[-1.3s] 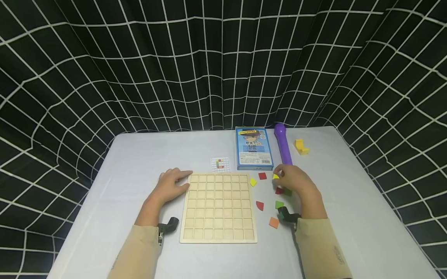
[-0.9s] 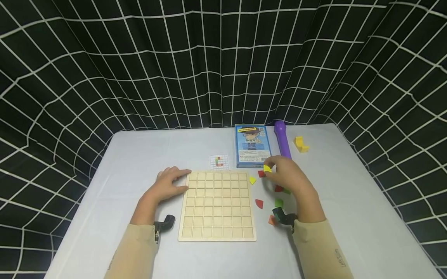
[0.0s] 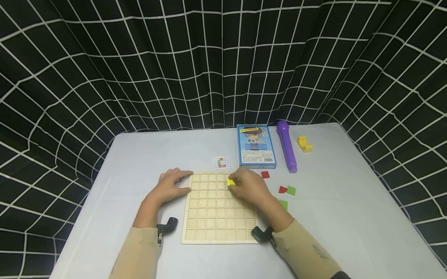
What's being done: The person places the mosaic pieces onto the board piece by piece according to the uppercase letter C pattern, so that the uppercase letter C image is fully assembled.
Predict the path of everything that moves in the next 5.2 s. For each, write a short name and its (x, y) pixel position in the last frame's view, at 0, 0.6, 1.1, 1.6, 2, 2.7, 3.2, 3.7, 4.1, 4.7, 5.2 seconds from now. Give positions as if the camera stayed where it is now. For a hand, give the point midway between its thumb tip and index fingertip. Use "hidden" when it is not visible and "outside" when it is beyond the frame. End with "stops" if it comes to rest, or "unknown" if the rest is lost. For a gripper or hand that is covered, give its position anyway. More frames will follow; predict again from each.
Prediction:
red square tile: (265, 174) (265, 174) (265, 174) (265, 174) (265, 174) (258, 165) (229, 170) (220, 185) stops
right hand: (234, 183) (233, 187) (240, 174) (267, 169) (273, 176) (265, 167) (236, 172) (227, 186) (227, 185) (246, 172) (261, 180)

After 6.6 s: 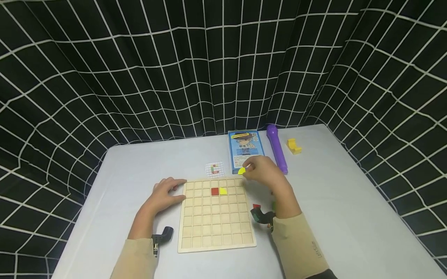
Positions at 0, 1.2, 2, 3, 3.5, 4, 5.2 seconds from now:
yellow quarter-circle tile: (242, 171) (206, 191) stops
right hand: (249, 172) (212, 192) (212, 190) (211, 189) (234, 173) (269, 177) (285, 187)

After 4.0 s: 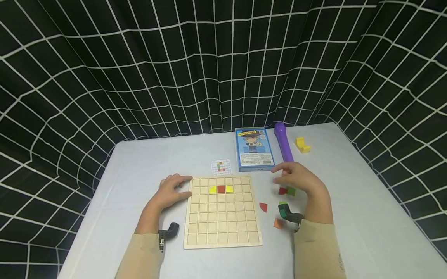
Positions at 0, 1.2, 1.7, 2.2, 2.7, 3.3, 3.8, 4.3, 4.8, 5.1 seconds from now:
green square tile: (291, 191) (287, 185) (258, 174) (226, 185) (213, 200) stops
right hand: (277, 176) (293, 187) (265, 177) (231, 187) (219, 200) (218, 202) (240, 200) (285, 212) (288, 210) (282, 204)

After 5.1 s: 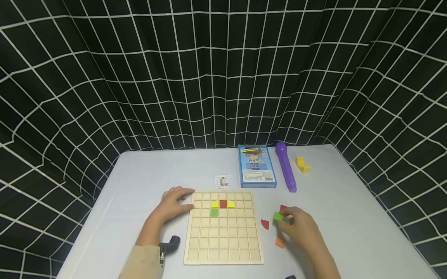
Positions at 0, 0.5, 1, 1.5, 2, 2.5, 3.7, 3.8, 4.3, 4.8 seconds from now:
green square tile: (278, 217) (254, 207) (218, 220) (213, 223) (213, 221) stops
red quarter-circle tile: (265, 224) (265, 224) (265, 224) (265, 224) (265, 224) (265, 224) (266, 217) (262, 215) (229, 218) (214, 232)
right hand: (284, 219) (259, 210) (224, 222) (219, 225) (220, 223) (221, 224) (270, 220) (266, 217) (232, 221) (218, 235)

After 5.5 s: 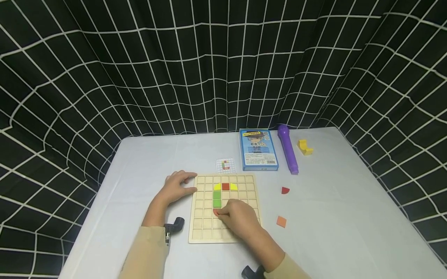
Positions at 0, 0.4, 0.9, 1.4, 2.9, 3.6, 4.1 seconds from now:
orange square tile: (281, 222) (281, 222) (280, 219) (279, 216) (226, 213) stops
right hand: (221, 215) (233, 213) (279, 217) (282, 217) (235, 213) (287, 191) (285, 192)

